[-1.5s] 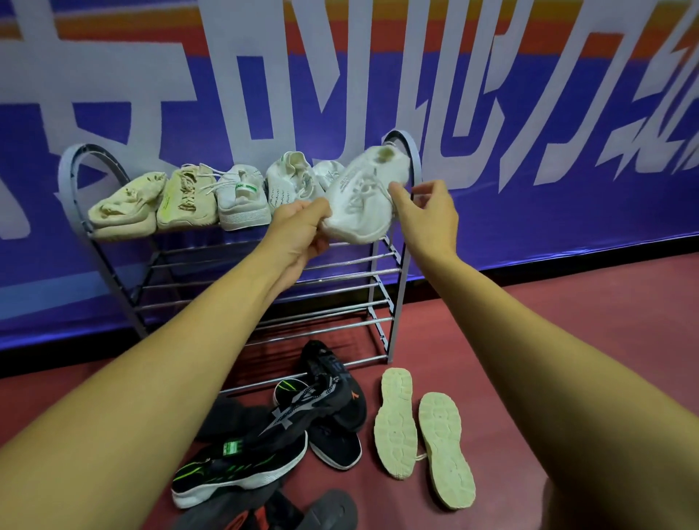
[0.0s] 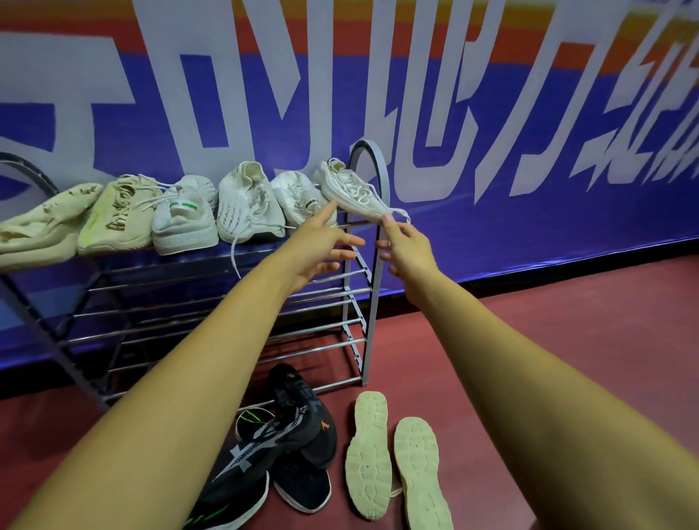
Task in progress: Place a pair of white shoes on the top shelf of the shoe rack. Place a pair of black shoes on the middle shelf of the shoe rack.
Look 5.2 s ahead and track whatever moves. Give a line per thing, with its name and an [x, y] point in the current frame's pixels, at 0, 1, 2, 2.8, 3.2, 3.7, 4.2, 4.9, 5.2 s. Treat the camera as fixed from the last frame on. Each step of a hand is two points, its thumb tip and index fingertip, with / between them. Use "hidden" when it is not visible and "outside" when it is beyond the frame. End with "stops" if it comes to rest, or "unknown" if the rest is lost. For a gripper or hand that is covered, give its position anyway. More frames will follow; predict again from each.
black and grey patterned sneaker: [260, 448] [260, 448] [252, 448] [207, 401] [179, 348] [156, 321] [134, 307] [119, 298] [120, 297]
left hand: [352, 241]/[335, 201] [231, 441]/[243, 426] [218, 482]/[219, 456] [168, 420]/[162, 438] [117, 378]/[107, 387] [95, 387]/[87, 373] [72, 360]/[76, 349] [61, 349]/[74, 320] [78, 334]/[71, 320]
right hand: [386, 214]/[382, 226] [257, 421]/[270, 428] [242, 457]/[263, 439] [201, 384]/[232, 374] [178, 326]/[204, 341] [132, 326]/[147, 327] [110, 353]/[115, 326] [110, 333]/[124, 312] [108, 326]/[131, 316]

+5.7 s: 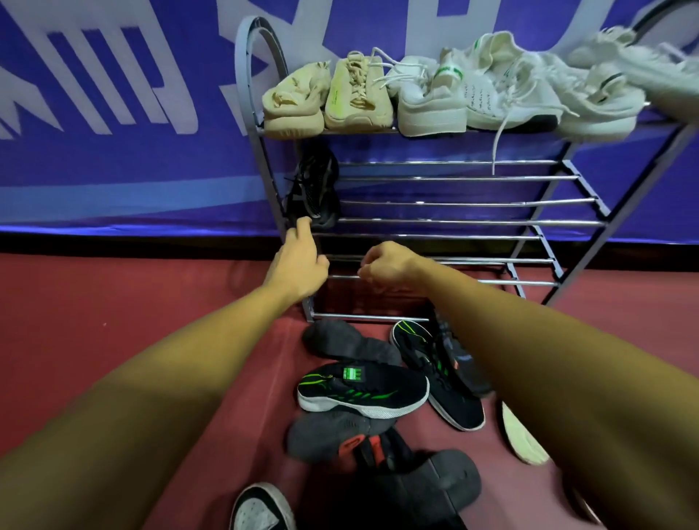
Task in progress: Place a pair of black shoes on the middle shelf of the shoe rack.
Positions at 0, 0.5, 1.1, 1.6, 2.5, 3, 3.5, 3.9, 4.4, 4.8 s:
black and grey sneaker with lettering: [348, 343] [348, 343] [343, 338] [355, 333] [427, 272] [392, 212] [360, 201] [362, 198] [361, 192] [358, 192]
left hand: [322, 257]/[309, 222] [348, 335]/[351, 323] [345, 360]/[344, 342] [360, 356]/[353, 339] [383, 252]/[382, 209] [382, 230]/[398, 229] [348, 219]/[345, 214] [352, 221]/[347, 194] [359, 227]/[333, 204] [370, 261]/[343, 228]
right hand: [360, 274]/[360, 277] [375, 331]/[379, 333] [367, 353]/[370, 337] [362, 364]/[384, 339] [428, 252]/[439, 275] [408, 209]/[392, 226] [376, 250]/[375, 220] [374, 243]/[379, 223] [373, 232]/[386, 214] [397, 263]/[405, 260]

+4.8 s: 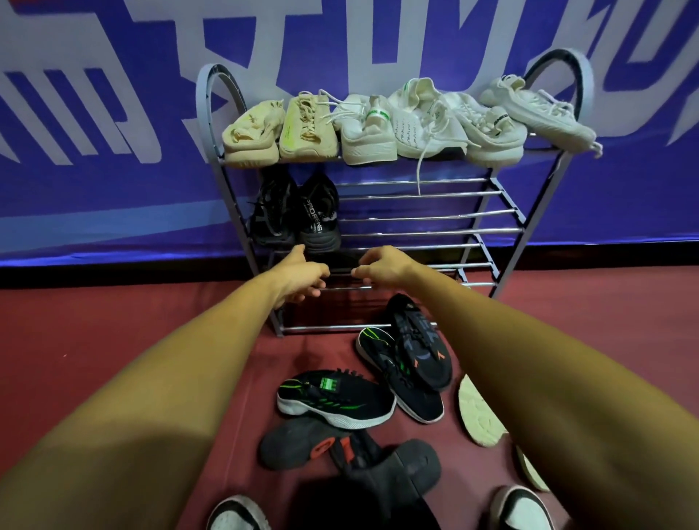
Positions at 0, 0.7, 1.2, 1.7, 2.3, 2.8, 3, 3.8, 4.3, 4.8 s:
black sneaker with green stripes: [336, 398] [336, 398] [346, 397] [341, 399] [347, 401] [381, 364] [393, 334] [389, 237] [382, 220] [371, 213]
left hand: [327, 272]/[302, 244] [346, 353]/[345, 346] [329, 389]/[331, 376] [331, 408]/[335, 393] [337, 409]/[335, 408] [364, 365]/[358, 371] [372, 335]/[367, 341] [366, 271]/[372, 243] [350, 245]/[350, 220] [356, 230]/[344, 214]
right hand: [351, 272]/[359, 269] [368, 343]/[376, 343] [357, 375]/[366, 363] [355, 385]/[361, 375] [365, 382]/[361, 382] [398, 346]/[401, 341] [414, 320]/[418, 314] [412, 240]/[428, 239] [390, 251]/[403, 245] [384, 239]/[390, 232]

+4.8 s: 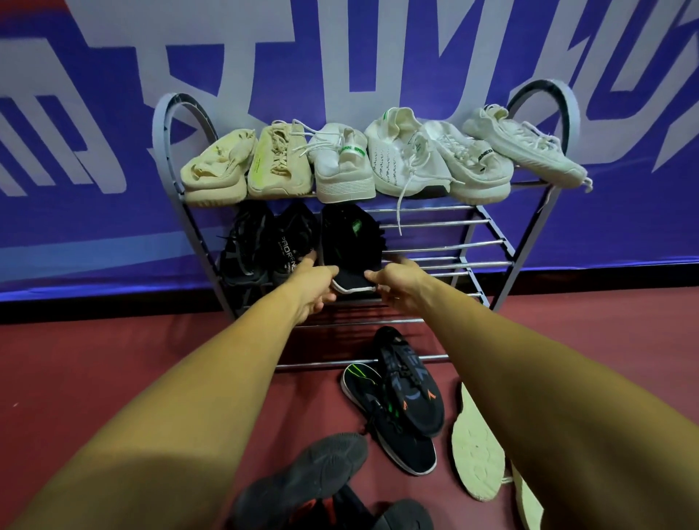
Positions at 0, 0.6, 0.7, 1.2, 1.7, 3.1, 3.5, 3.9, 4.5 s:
black sneaker with green stripes: [388, 422] [388, 422] [388, 422] [388, 422] [394, 422] [412, 412] [414, 361] [415, 324] [431, 367]
left hand: [334, 269]/[322, 250] [344, 282]/[333, 267] [346, 288]/[339, 275] [373, 370]/[372, 352] [384, 423]/[386, 413] [393, 390]/[403, 391] [394, 334]/[410, 340] [390, 295]/[408, 300] [381, 322]/[400, 296]
right hand: [366, 277]/[371, 270] [369, 272]/[371, 275] [371, 281]/[373, 282] [396, 345]/[401, 348] [406, 421]/[410, 430] [415, 401]/[416, 415] [436, 361]/[446, 375] [431, 328]/[444, 346] [449, 349]/[464, 352]

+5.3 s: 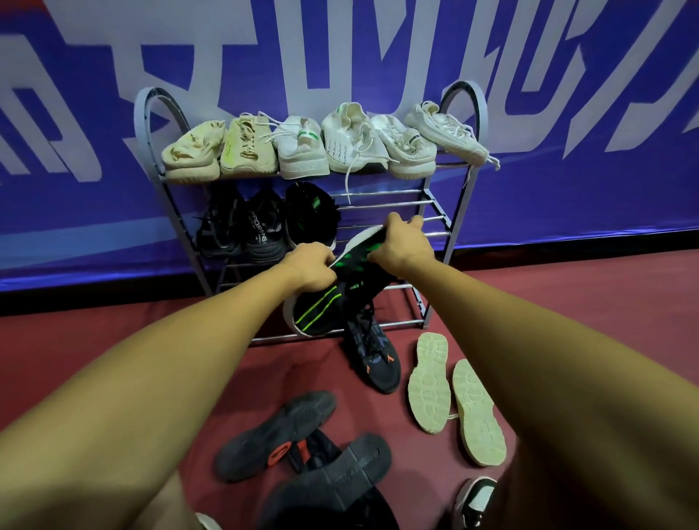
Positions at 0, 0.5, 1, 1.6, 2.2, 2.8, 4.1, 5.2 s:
black sneaker with green stripes: [344, 282] [353, 240] [364, 232] [355, 219] [352, 213] stops
black water shoe with orange marks: [330, 478] [330, 478] [330, 478] [330, 478] [330, 478] [330, 478] [337, 443] [387, 266]
left hand: [331, 275]/[330, 275] [338, 246]/[340, 244] [357, 244]/[351, 246] [360, 238]/[350, 232] [338, 288]/[329, 271] [343, 382]/[345, 372] [336, 445]/[332, 424] [373, 262]/[376, 254]
right hand: [371, 256]/[390, 232] [360, 270]/[359, 263] [373, 275]/[377, 253] [362, 245]/[380, 238] [375, 267]/[387, 271] [372, 374]/[383, 375] [374, 410]/[386, 394] [410, 231]/[412, 255]

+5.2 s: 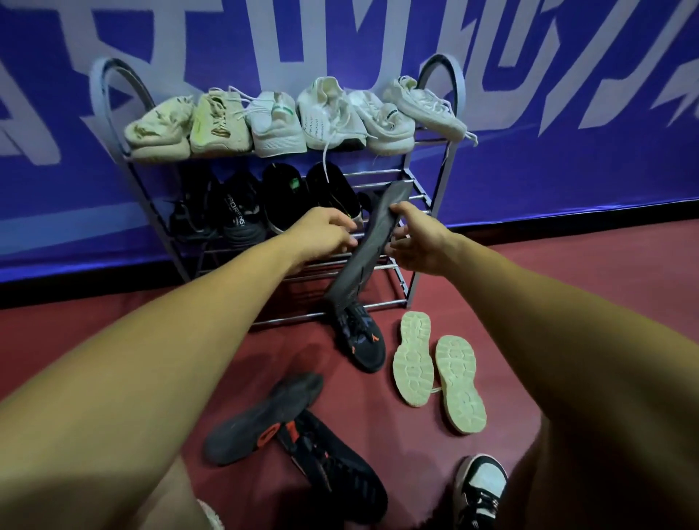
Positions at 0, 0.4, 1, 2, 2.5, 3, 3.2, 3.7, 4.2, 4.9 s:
black water shoe with orange marks: [368, 245] [375, 220] [382, 202] [373, 186] stops
black water shoe with orange marks: [359, 331] [359, 331] [359, 331] [359, 331] [359, 331] [359, 331] [359, 331] [353, 324] [351, 324] [388, 291]
left hand: [354, 241]/[357, 233] [355, 242]/[356, 243] [363, 208]/[349, 203] [375, 202]/[354, 192] [352, 235]/[349, 219] [355, 288]/[353, 278] [351, 302]/[348, 291] [345, 322]/[348, 305] [346, 310]/[348, 299] [339, 263]/[357, 225]
right hand: [390, 209]/[392, 233] [388, 194]/[372, 210] [397, 225]/[401, 232] [391, 210]/[386, 215] [391, 231]/[392, 233] [379, 285]/[382, 292] [368, 295]/[376, 304] [354, 316]/[365, 310] [362, 313]/[367, 315] [386, 255]/[392, 260]

